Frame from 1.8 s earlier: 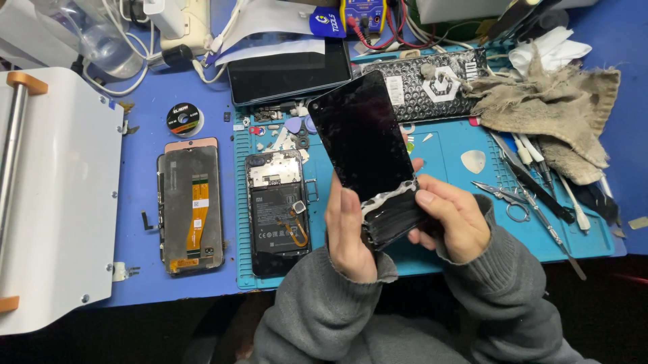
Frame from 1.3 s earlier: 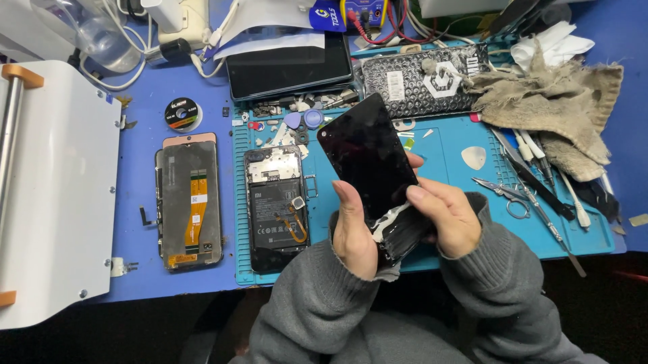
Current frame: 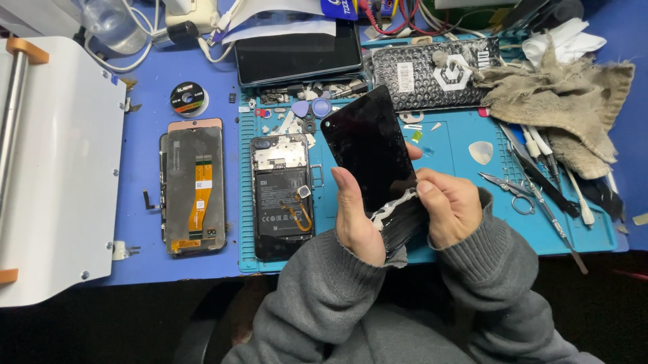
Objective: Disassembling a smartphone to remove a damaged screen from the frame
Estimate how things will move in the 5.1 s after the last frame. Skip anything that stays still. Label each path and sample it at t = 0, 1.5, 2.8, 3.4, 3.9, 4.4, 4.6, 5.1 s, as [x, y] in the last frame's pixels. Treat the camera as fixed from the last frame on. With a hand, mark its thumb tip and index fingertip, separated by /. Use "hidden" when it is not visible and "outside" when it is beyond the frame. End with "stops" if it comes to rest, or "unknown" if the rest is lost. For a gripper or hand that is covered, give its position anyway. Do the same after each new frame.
black phone screen with white adhesive residue: [378, 169] [372, 173] [373, 176] [373, 174] [379, 173] [377, 180] [377, 180] [358, 149]
left hand: [333, 170]/[412, 159] [325, 187]/[405, 164] [325, 190]/[407, 163] [322, 184]/[406, 158] [324, 174]/[409, 154] [325, 174]/[415, 163] [323, 174]/[413, 161] [320, 169]/[393, 138]
right hand: [424, 182]/[422, 206] [424, 200]/[420, 220] [418, 201]/[392, 186] [423, 193]/[396, 194] [423, 188]/[408, 203] [415, 206]/[394, 174] [417, 205]/[396, 177] [421, 178]/[412, 181]

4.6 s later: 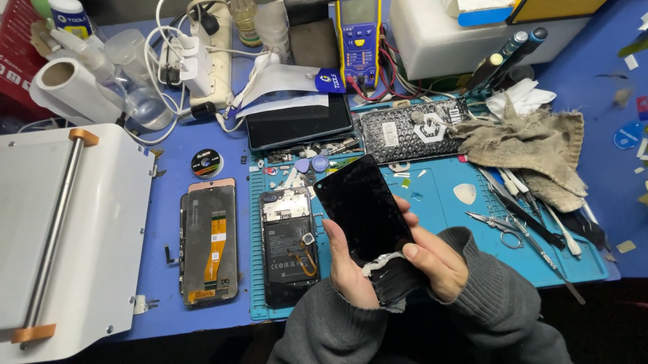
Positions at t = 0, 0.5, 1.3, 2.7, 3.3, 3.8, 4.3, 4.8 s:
black phone screen with white adhesive residue: [372, 225] [352, 200] [370, 203] [363, 204] [367, 207] [374, 204] [371, 208] [370, 208]
left hand: [323, 224]/[398, 208] [320, 219]/[379, 190] [337, 227]/[406, 210] [328, 226]/[409, 207] [340, 231]/[412, 209] [334, 228]/[413, 215] [330, 230]/[406, 216] [335, 232]/[406, 215]
right hand: [412, 247]/[391, 222] [410, 222]/[404, 225] [416, 245]/[389, 211] [425, 229]/[392, 222] [405, 235]/[389, 245] [416, 242]/[411, 244] [422, 238]/[406, 239] [413, 234]/[402, 249]

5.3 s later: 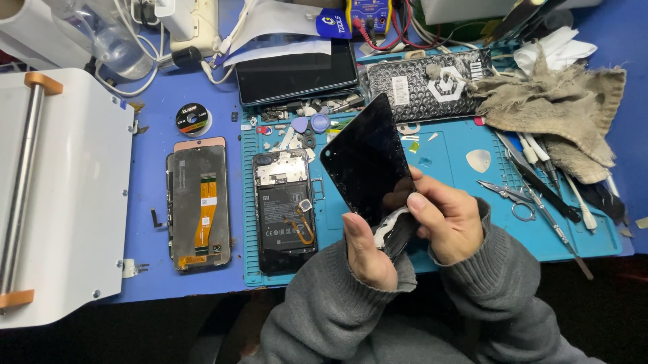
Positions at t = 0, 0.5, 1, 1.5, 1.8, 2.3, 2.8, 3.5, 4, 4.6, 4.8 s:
left hand: [346, 213]/[394, 171] [349, 209]/[400, 175] [341, 206]/[404, 173] [342, 211]/[349, 196] [328, 199]/[399, 172] [327, 193]/[398, 172] [324, 194]/[409, 176] [329, 198]/[407, 173] [330, 194]/[392, 163] [325, 194]/[415, 177] [322, 191]/[407, 175]
right hand: [413, 196]/[391, 196] [421, 187]/[420, 215] [419, 190]/[422, 219] [428, 188]/[396, 179] [421, 198]/[393, 180] [416, 192]/[407, 215] [417, 200]/[402, 212] [437, 200]/[404, 209] [419, 187]/[393, 174] [415, 211]/[393, 213] [411, 209]/[386, 204]

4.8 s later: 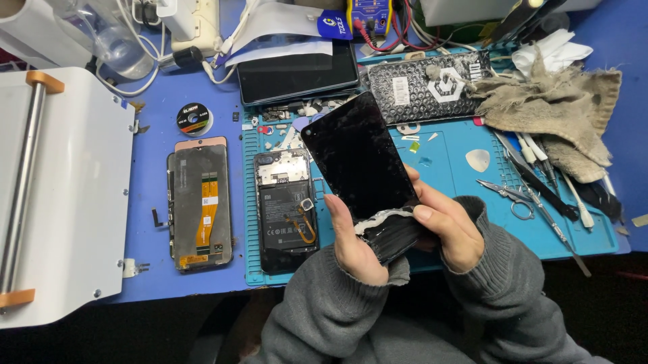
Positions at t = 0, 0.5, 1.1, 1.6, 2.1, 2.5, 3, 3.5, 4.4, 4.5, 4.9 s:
black phone screen with white adhesive residue: [364, 174] [383, 163] [398, 147] [399, 156] [401, 156] [402, 155] [403, 154] stops
left hand: [325, 192]/[410, 176] [324, 171]/[382, 132] [441, 190]/[393, 158] [414, 201]/[372, 152] [415, 199]/[369, 151] [415, 200]/[369, 157] [415, 203]/[372, 157] [420, 195]/[377, 161] [419, 201]/[380, 153] [432, 200]/[378, 151] [408, 204]/[378, 158]
right hand: [414, 210]/[389, 205] [434, 182]/[411, 176] [446, 181]/[429, 191] [441, 184]/[424, 199] [440, 185]/[429, 206] [443, 187]/[431, 207] [443, 186]/[431, 205] [445, 184]/[433, 202] [449, 176]/[434, 200] [449, 176]/[434, 200] [453, 171]/[437, 195]

